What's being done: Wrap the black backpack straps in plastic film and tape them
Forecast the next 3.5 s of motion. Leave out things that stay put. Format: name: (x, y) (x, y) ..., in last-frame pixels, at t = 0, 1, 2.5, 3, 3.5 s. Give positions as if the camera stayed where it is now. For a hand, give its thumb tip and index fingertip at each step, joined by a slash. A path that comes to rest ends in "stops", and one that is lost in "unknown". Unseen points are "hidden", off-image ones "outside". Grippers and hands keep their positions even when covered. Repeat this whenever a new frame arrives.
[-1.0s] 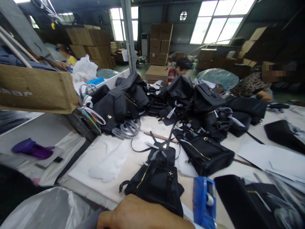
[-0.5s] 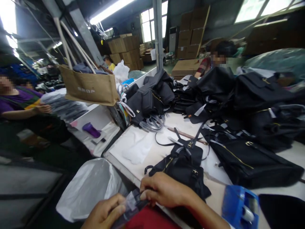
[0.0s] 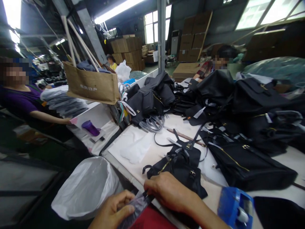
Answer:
black backpack with gold zipper: (176, 173) (182, 167) (183, 172) (182, 167) (183, 167)
clear plastic film sleeve: (135, 209) (150, 200) (138, 198) (144, 191) (151, 181)
left hand: (136, 206)/(137, 206) (153, 184)/(152, 194) (141, 189)/(139, 195) (145, 188)/(143, 195) unknown
right hand: (152, 193)/(149, 195) (162, 193)/(154, 184) (162, 181)/(161, 181) (159, 187)/(157, 183) (162, 176)/(160, 174)

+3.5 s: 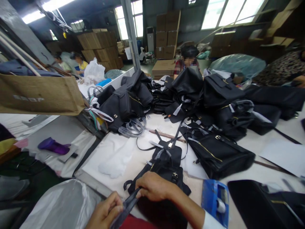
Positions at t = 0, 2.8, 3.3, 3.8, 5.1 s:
black backpack with gold zipper: (161, 178) (162, 174) (164, 177) (165, 175) (160, 169)
clear plastic film sleeve: (125, 210) (140, 181) (124, 187) (138, 187) (138, 169)
right hand: (138, 198)/(137, 195) (146, 169)/(148, 162) (142, 172)/(142, 165) (143, 177)/(141, 169) (151, 165)/(151, 167)

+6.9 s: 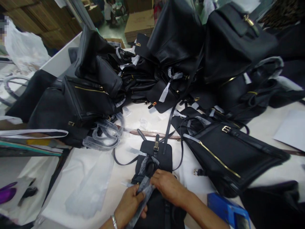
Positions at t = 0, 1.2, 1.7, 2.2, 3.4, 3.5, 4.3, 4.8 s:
black backpack with gold zipper: (156, 194) (156, 185) (156, 184) (156, 185) (156, 185) (157, 186) (158, 189) (156, 198)
clear plastic film sleeve: (142, 198) (140, 196) (139, 194) (139, 194) (140, 191) (142, 191) (144, 192) (134, 204)
left hand: (146, 191)/(146, 194) (144, 191)/(145, 193) (143, 189)/(143, 193) (142, 189)/(145, 191) (148, 180)/(148, 183) (150, 177)/(151, 179) (157, 170)/(156, 174) (156, 171)/(156, 177)
right hand: (154, 184)/(152, 186) (150, 169)/(147, 165) (148, 172)/(147, 171) (147, 168)/(146, 168) (155, 172)/(154, 175) (155, 172)/(155, 175) (162, 170)/(156, 166) (160, 172)/(160, 175)

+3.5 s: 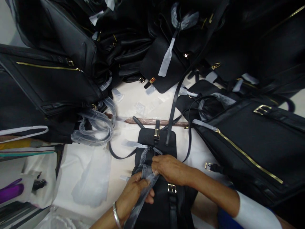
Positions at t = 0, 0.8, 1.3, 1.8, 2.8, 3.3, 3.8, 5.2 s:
black backpack with gold zipper: (160, 190) (161, 191) (160, 202) (160, 206) (156, 225) (155, 208) (154, 208) (157, 207)
clear plastic film sleeve: (142, 197) (145, 198) (134, 211) (132, 216) outside (133, 223) (132, 222) (133, 216)
left hand: (151, 179)/(153, 181) (159, 168)/(159, 171) (158, 169)/(159, 175) (160, 166)/(160, 172) (152, 201)/(151, 204) (153, 196)/(150, 201) (150, 193)/(149, 198) (152, 189)/(150, 186)
right hand: (158, 171)/(157, 174) (165, 168)/(158, 164) (164, 171)/(164, 174) (166, 169)/(165, 172) (167, 184)/(163, 180) (146, 180)/(147, 177) (149, 177)/(147, 179) (147, 166)/(147, 165)

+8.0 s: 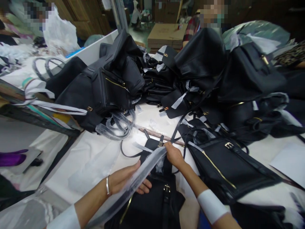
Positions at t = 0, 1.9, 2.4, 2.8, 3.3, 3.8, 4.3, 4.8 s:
black backpack with gold zipper: (150, 196) hidden hidden hidden outside outside (122, 223) (122, 217)
clear plastic film sleeve: (133, 183) (151, 149) stops
small white wrapping sheet: (192, 169) (192, 169) (189, 174) (195, 183) (139, 190) (126, 202) (120, 205) (120, 192)
right hand: (169, 150)/(165, 148) outside (205, 197)/(200, 194) (224, 207)/(216, 198) (149, 200)/(149, 195) (131, 202)/(132, 197) (109, 209)/(116, 191) (101, 208)/(109, 187)

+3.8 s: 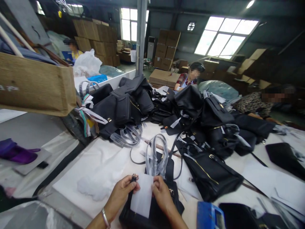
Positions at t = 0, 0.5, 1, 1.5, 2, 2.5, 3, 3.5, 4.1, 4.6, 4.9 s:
black backpack with gold zipper: (153, 200) (152, 190) (152, 187) (150, 188) (150, 191) (149, 192) (149, 194) (151, 195) (152, 193) (151, 190) (150, 189)
small white wrapping sheet: (142, 195) (142, 192) (141, 183) (133, 184) (131, 189) (130, 186) (129, 186) (135, 186) (135, 186) (138, 187) (138, 187)
left hand: (137, 182)/(139, 182) (138, 173)/(140, 177) (132, 175)/(136, 169) (129, 178)/(135, 174) (128, 175)/(133, 171) (125, 176)/(127, 174) (126, 183)/(130, 173) (131, 182)/(134, 175) (132, 183)/(134, 176) (131, 182)/(137, 177) (133, 184)/(137, 176)
right hand: (152, 185)/(152, 183) (141, 184)/(142, 176) (135, 184)/(134, 176) (135, 181)/(131, 177) (135, 176)/(131, 171) (128, 177)/(126, 173) (132, 176)/(130, 170) (134, 176)/(135, 174) (136, 175)/(137, 172) (140, 182)/(136, 178) (139, 184)/(135, 179)

